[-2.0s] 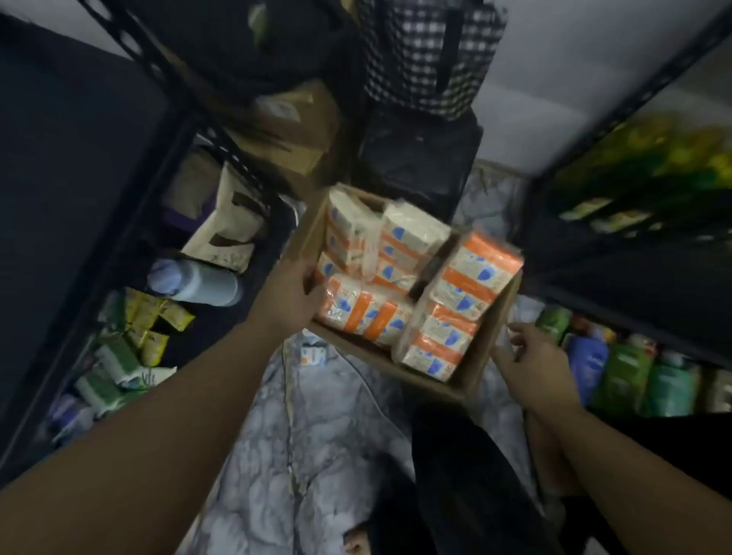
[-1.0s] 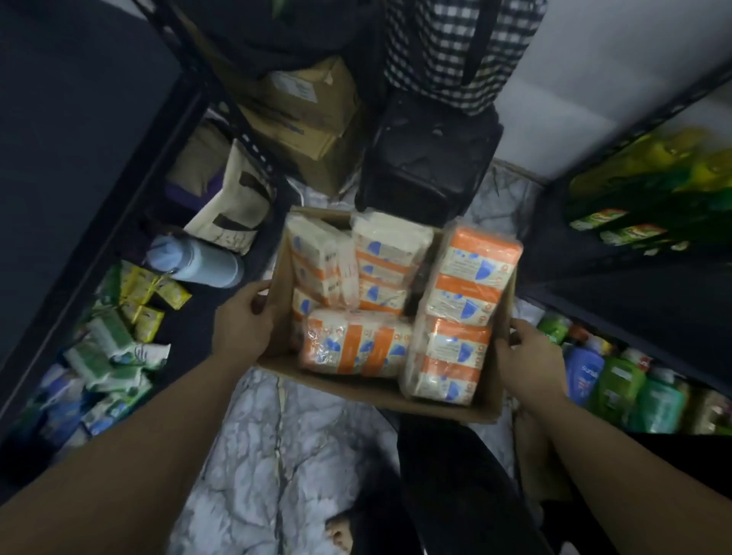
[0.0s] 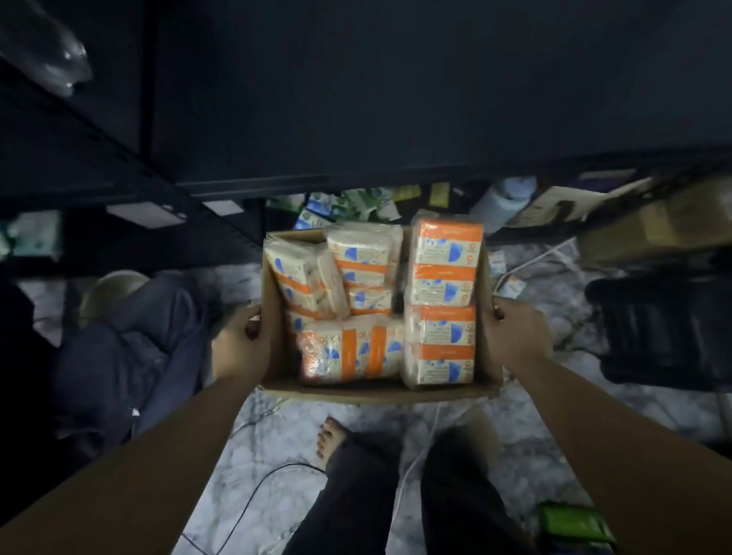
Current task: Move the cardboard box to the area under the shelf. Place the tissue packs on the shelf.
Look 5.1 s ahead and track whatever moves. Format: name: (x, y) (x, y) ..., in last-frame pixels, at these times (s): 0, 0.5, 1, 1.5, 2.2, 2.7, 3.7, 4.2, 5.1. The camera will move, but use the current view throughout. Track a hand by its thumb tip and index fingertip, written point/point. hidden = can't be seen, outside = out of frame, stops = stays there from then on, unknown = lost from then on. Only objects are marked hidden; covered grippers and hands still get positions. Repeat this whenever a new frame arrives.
open cardboard box: (381, 315) (349, 330) (342, 354) stops
orange and white tissue pack: (351, 349) (333, 362) (333, 366) (336, 369) (284, 356) hidden hidden hidden hidden
orange and white tissue pack: (443, 301) (407, 315) (403, 321) (397, 323) (461, 285) hidden hidden hidden hidden
orange and white tissue pack: (304, 280) (244, 320) (159, 475) stops
orange and white tissue pack: (366, 263) (274, 309) (273, 470) stops
left hand: (269, 307)/(270, 326) (267, 342)/(262, 339) (298, 353)/(280, 337) (328, 373)/(310, 363) (224, 362)/(206, 326) unknown
right hand: (491, 309)/(486, 320) (441, 325)/(444, 326) (401, 316)/(426, 300) (384, 321)/(413, 307) (451, 286)/(475, 243) unknown

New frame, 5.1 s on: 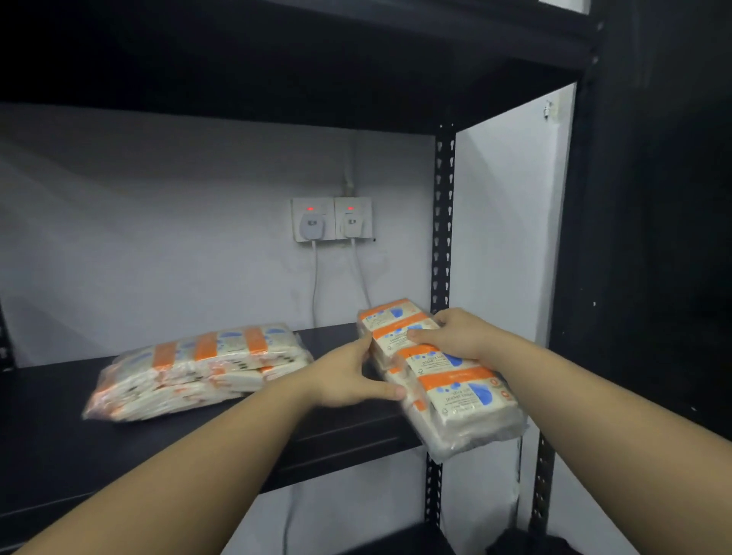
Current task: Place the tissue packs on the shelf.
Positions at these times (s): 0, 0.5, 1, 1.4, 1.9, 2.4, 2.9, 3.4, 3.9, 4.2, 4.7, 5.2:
orange and white tissue pack: (438, 375) (440, 377) (438, 371) (435, 371) (461, 353) (470, 341) (460, 333) (471, 326) stops
left hand: (410, 398)/(398, 338) (411, 385)/(388, 335) (422, 393)/(398, 358) (410, 413)/(407, 369) (443, 394)/(438, 354) (439, 379)/(419, 353) (438, 378)/(419, 353) (376, 418)/(362, 378) outside outside outside outside
right hand: (405, 331)/(421, 339) (423, 345)/(436, 338) (430, 356)/(437, 346) (424, 384)/(423, 355) (455, 369)/(461, 334) (471, 352)/(472, 321) (473, 362)/(462, 321) (411, 380)/(411, 342) outside outside outside outside

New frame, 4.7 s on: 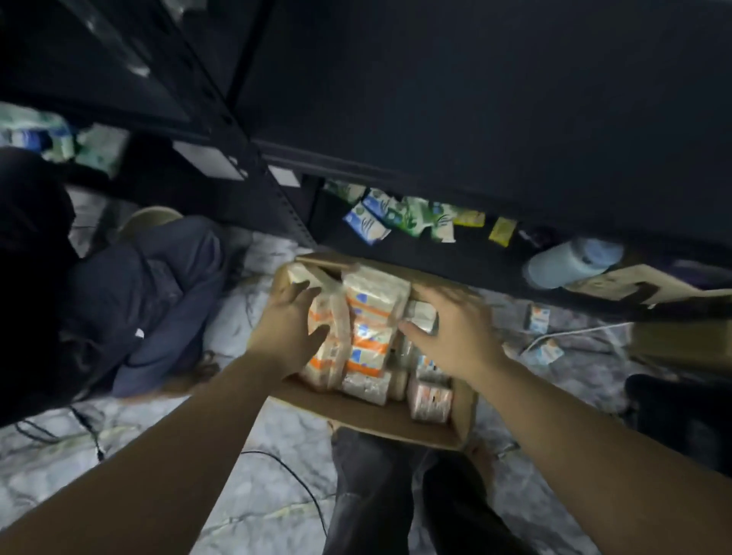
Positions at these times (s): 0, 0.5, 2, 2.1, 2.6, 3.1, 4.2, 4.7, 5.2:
orange and white tissue pack: (372, 326) (341, 328) hidden hidden hidden hidden hidden hidden hidden
left hand: (323, 331)/(315, 289) (303, 313)/(312, 282) unknown
right hand: (401, 324)/(416, 289) (360, 314)/(377, 285) unknown

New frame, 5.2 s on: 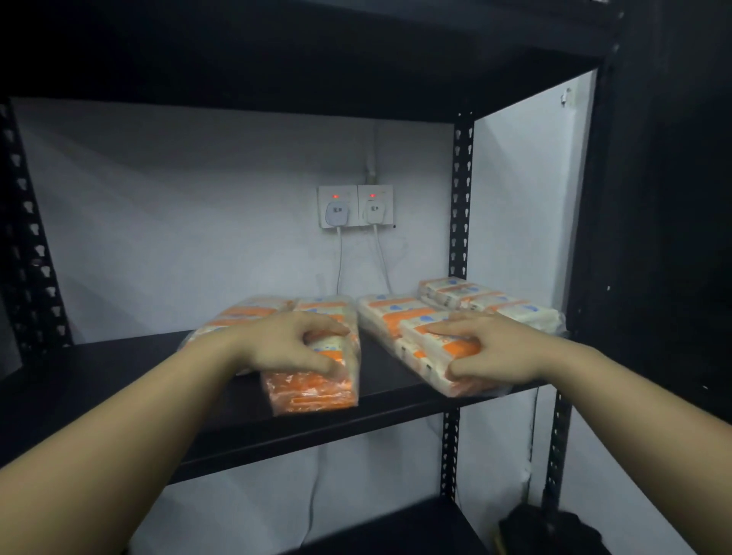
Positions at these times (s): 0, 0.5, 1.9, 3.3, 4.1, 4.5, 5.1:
orange and white tissue pack: (315, 357) (332, 368) stops
orange and white tissue pack: (429, 343) (434, 341) (443, 320) (485, 278) (490, 282) stops
left hand: (339, 372)/(350, 330) (387, 330)/(397, 305) (378, 277)/(374, 287) (432, 247)/(424, 259) (448, 276)/(443, 274) (427, 288)/(425, 280) (447, 285)/(435, 267)
right hand: (450, 371)/(421, 327) (445, 376)/(444, 327) (471, 365)/(484, 318) (501, 294)/(517, 264) (477, 275)/(491, 255) (470, 270)/(488, 259) (459, 276)/(473, 280)

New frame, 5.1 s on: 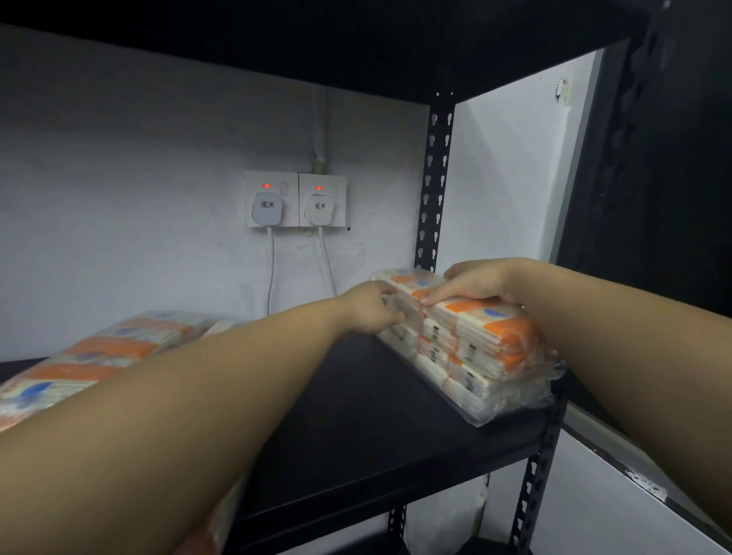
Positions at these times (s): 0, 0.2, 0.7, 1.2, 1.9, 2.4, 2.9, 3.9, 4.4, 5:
orange and white tissue pack: (220, 521) (220, 521) (220, 521) (97, 508) (205, 519) (175, 526) (251, 459) (222, 452) (308, 368) (482, 256)
left hand: (405, 316)/(393, 288) (393, 322)/(391, 288) (386, 314)/(371, 282) (201, 366)/(207, 350) (240, 419)/(236, 379) (257, 427)/(231, 397) (224, 330)/(241, 357) (257, 326)/(245, 334) (282, 270)/(278, 279) (403, 221)/(400, 223)
right hand: (419, 309)/(439, 309) (423, 310)/(440, 299) (413, 300)/(422, 269) (259, 406)/(279, 350) (303, 447)/(332, 375) (291, 399)/(283, 419) (279, 310)/(291, 351) outside/(286, 431) (308, 464)/(376, 351) (525, 271)/(573, 227)

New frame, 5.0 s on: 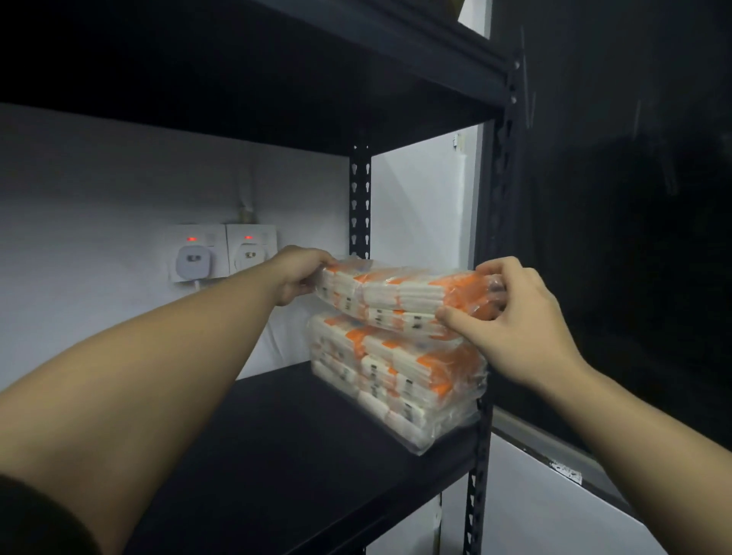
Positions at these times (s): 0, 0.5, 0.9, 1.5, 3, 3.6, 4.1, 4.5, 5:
orange and white tissue pack: outside outside outside outside outside (348, 257) (397, 273) stops
orange and white tissue pack: (406, 298) (397, 316) stops
left hand: (334, 265)/(332, 266) (339, 271)/(329, 287) (335, 288)/(306, 284) (244, 407)/(226, 371) outside (277, 249)/(272, 252) (330, 261)/(318, 249) (334, 258)/(319, 246) (333, 265)/(313, 244)
right hand: (440, 312)/(474, 269) (423, 337)/(449, 295) (419, 342)/(450, 297) (276, 442)/(299, 401) (127, 467)/(181, 390) (403, 281)/(428, 218) (413, 289)/(438, 245) (419, 286)/(438, 249) (415, 297)/(439, 252)

